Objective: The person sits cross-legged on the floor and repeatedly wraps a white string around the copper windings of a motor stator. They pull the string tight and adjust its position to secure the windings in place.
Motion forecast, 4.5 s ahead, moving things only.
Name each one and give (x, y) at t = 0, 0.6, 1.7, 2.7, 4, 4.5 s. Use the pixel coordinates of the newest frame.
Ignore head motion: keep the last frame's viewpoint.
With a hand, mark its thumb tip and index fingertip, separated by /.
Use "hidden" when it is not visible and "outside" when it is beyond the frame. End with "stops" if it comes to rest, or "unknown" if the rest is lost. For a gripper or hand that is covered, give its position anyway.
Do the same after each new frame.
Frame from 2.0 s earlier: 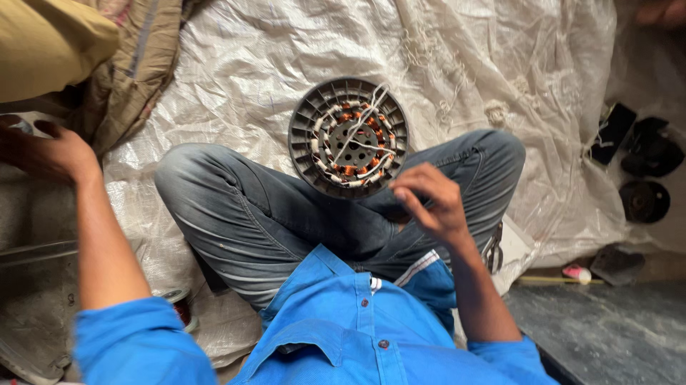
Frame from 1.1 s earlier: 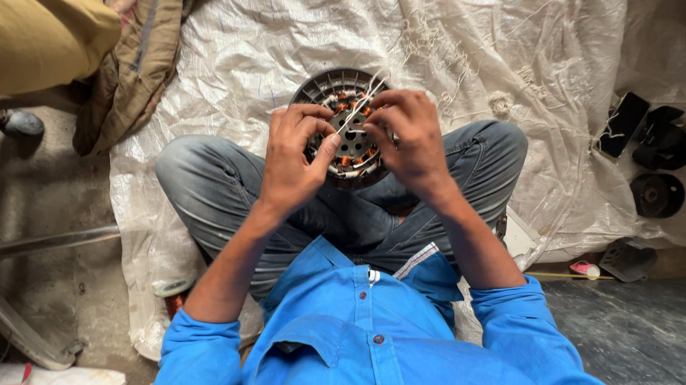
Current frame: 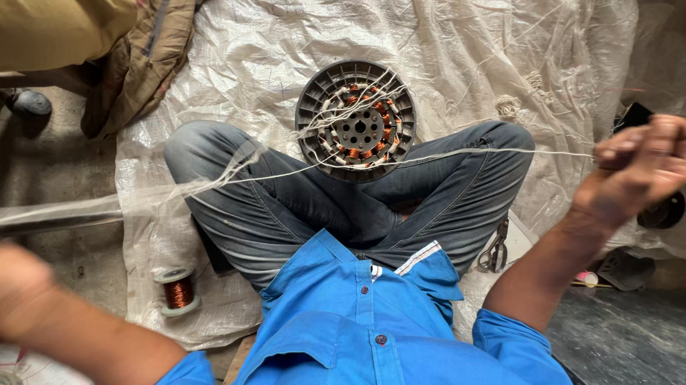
white string: (311, 166) (307, 172) (342, 195) (308, 195) (308, 154) (302, 212)
left hand: outside/(2, 213) (70, 162)/(75, 161) (77, 169)/(72, 171) (242, 217)/(218, 184) (122, 194)/(139, 198) (137, 189)/(132, 176)
right hand: (666, 127)/(646, 136) (603, 147)/(619, 138) (615, 177)/(623, 170) (426, 240)/(421, 228) unknown

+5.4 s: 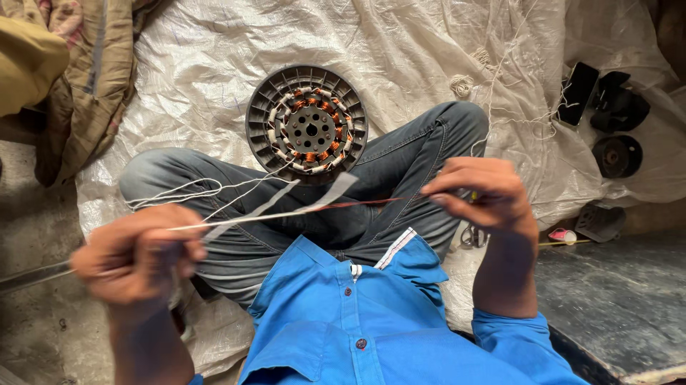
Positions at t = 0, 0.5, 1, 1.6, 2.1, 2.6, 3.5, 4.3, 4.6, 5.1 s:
copper-wound motor stator: (311, 129) (311, 129) (311, 129) (311, 129) (311, 129) (311, 129) (311, 129) (315, 136) (316, 146) (315, 139)
white string: (252, 216) (202, 192) (206, 191) (198, 193) (272, 235) (324, 227) (201, 210) (163, 220) stops
left hand: (159, 232)/(187, 228) (58, 228)/(85, 238) (147, 210)/(158, 217) (266, 216)/(265, 208) (239, 247)/(241, 240) (267, 264)/(262, 254) (431, 381)/(472, 360) (307, 188)/(292, 105) (321, 196)/(284, 126) (310, 176)/(287, 150)
right hand: (433, 196)/(429, 185) (482, 161)/(493, 133) (505, 152)/(503, 145) (400, 153)/(399, 106) (382, 216)/(380, 208) (577, 146)/(559, 147) (371, 183)/(363, 177) (366, 172)/(358, 166) (365, 164)/(357, 156) (372, 154)/(369, 146)

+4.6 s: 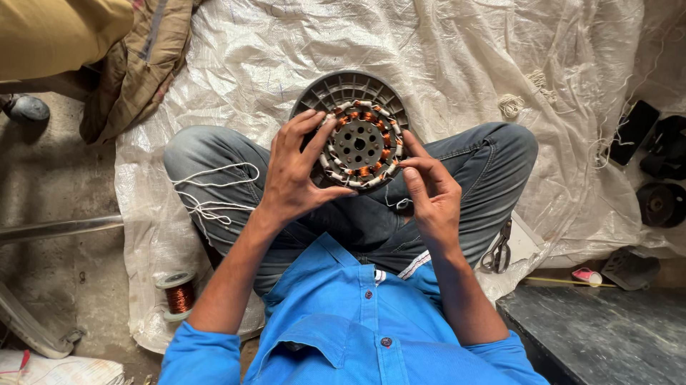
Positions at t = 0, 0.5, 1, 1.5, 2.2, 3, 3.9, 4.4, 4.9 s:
copper-wound motor stator: (359, 144) (360, 137) (371, 150) stops
white string: (214, 198) (214, 198) (214, 198) (214, 198) (250, 205) (243, 210) (251, 207) (244, 208) (241, 215)
left hand: (354, 195)/(331, 120) (348, 174)/(330, 145) (347, 178)/(336, 150) (345, 170)/(334, 145) (369, 231)/(368, 223) (365, 217)/(366, 212) (359, 193)/(354, 185) (356, 200)/(356, 193) (356, 212)/(356, 197)
right hand: (405, 170)/(398, 161) (413, 160)/(412, 152) (426, 165)/(419, 158) (420, 157)/(417, 149) (381, 227)/(383, 216) (392, 222)/(397, 215) (405, 181)/(409, 173) (388, 166)/(393, 161) (409, 178)/(411, 173)

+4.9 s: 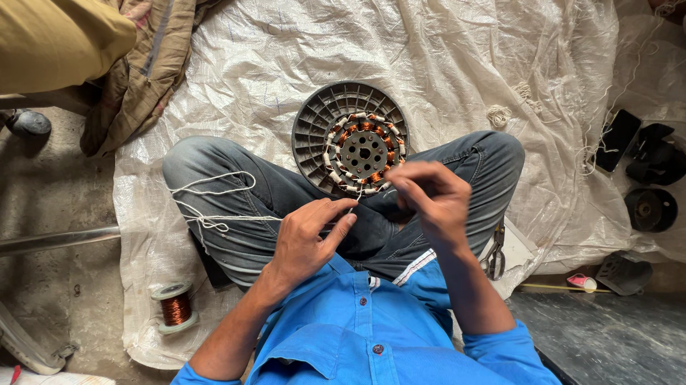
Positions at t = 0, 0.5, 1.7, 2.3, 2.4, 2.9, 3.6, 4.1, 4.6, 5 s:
white string: (241, 218) (273, 214) (257, 215) (244, 214) (243, 212) (249, 213) (288, 204) (331, 193) (324, 196) (406, 177)
left hand: (352, 217)/(352, 202) (416, 278)/(435, 239) (356, 207)/(351, 199) (338, 189)/(337, 177) (335, 190)/(339, 175) (365, 194)/(364, 182) (386, 291)/(391, 285) (332, 232)/(348, 247) (339, 205)/(353, 214) (329, 206)/(340, 211)
right hand: (402, 184)/(404, 178) (563, 281)/(566, 262) (384, 172)/(390, 170) (374, 163)/(376, 155) (373, 161)/(374, 153) (366, 167)/(368, 152) (393, 235)/(391, 221) (623, 178)/(628, 169) (397, 209)/(403, 188) (642, 166)/(655, 160)

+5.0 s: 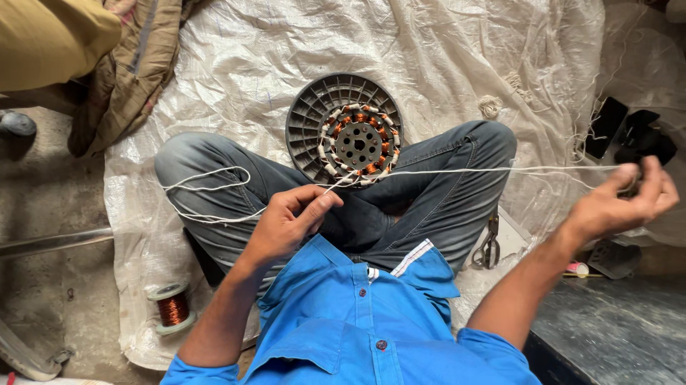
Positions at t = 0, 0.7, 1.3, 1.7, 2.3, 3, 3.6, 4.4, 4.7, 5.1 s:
white string: (407, 172) (399, 189) (417, 186) (395, 183) (427, 173) (434, 182) (444, 200) (450, 192) (441, 194) (384, 182)
left hand: (330, 202)/(341, 207) (335, 196)/(346, 200) (329, 197)/(325, 198) (342, 188)/(347, 195) (347, 195)/(352, 193) (348, 197)/(358, 201) (344, 192)/(355, 198) (364, 156)/(380, 164) (374, 120)/(365, 103) (364, 199)/(364, 166)
right hand: (638, 160)/(650, 155) (590, 171)/(579, 167) (562, 202)/(545, 195) (411, 206)/(423, 177) (491, 184)/(510, 160) (493, 181)/(512, 160) (553, 172)/(548, 175) (369, 198)/(364, 186) (379, 196)/(382, 189) (381, 194)/(384, 188)

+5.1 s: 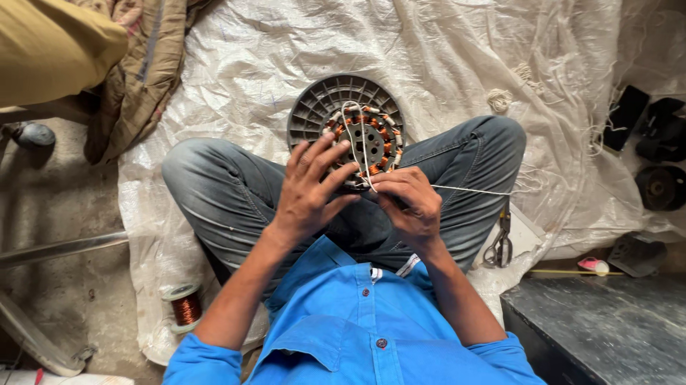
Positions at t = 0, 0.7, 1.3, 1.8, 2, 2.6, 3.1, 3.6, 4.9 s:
white string: (375, 182) (352, 167) (353, 155) (361, 174) (392, 186) (444, 179) (375, 203) (350, 213) (363, 208)
left hand: (357, 199)/(355, 166) (356, 193)/(355, 172) (357, 192)/(355, 173) (358, 196)/(358, 170) (359, 195)/(358, 170) (357, 195)/(355, 172) (358, 196)/(357, 174) (347, 196)/(352, 178) (293, 221)/(298, 224)
right hand: (373, 194)/(375, 188) (364, 178)/(361, 172) (360, 155)/(362, 146) (375, 160)/(384, 140) (388, 192)/(400, 163) (545, 172)/(576, 164) (380, 218)/(378, 209) (351, 233)/(349, 226) (437, 200)/(436, 198)

